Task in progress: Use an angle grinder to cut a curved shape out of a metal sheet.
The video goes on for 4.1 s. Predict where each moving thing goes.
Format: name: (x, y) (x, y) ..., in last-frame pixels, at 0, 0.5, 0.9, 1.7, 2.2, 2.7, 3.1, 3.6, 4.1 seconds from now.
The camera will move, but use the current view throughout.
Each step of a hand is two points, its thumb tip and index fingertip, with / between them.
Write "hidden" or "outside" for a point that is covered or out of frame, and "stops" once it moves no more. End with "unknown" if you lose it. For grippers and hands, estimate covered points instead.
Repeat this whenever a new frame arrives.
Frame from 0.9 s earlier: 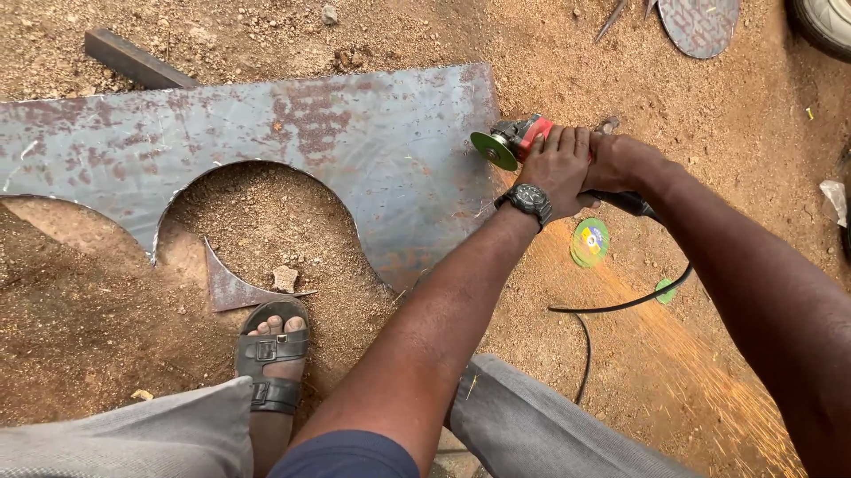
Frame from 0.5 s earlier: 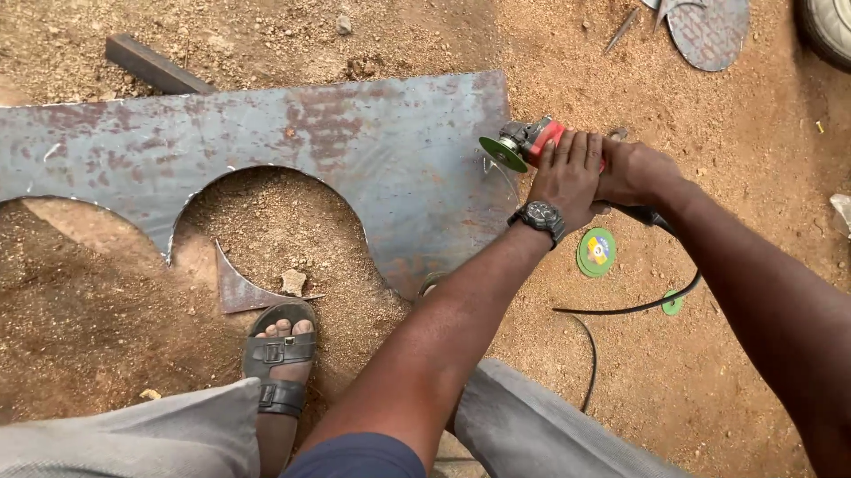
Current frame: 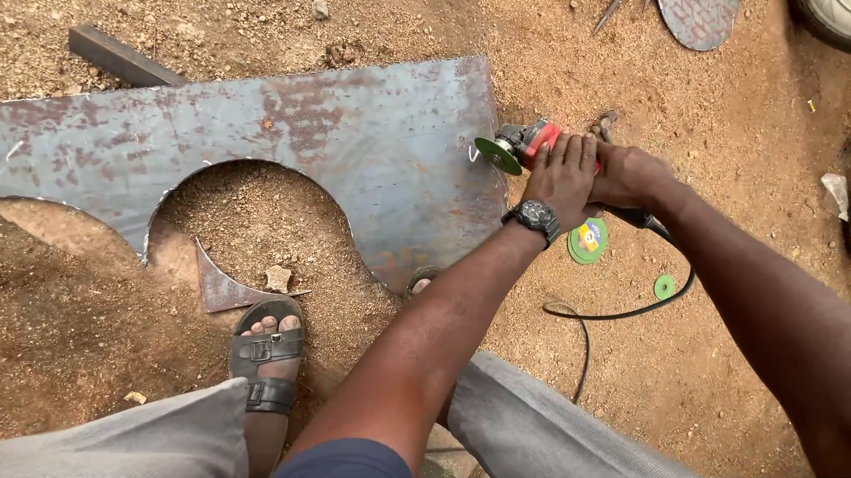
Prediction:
red angle grinder with green disc: (543, 141) (541, 141) (540, 139) (529, 134) (522, 130) (515, 131) (513, 129) (509, 139) (541, 137)
left hand: (599, 215)/(587, 133) (594, 217)/(586, 136) (596, 218)/(586, 132) (592, 208)/(575, 125) (592, 199)/(568, 117) (592, 193)/(560, 112) (593, 189)/(557, 110) (593, 184)/(550, 112) (599, 212)/(592, 134)
right hand: (573, 194)/(595, 161) (571, 195)/(593, 161) (577, 198)/(591, 156) (568, 188)/(581, 142) (565, 182)/(576, 135) (555, 178)/(568, 129) (560, 173)/(566, 123) (562, 180)/(557, 126) (577, 197)/(591, 152)

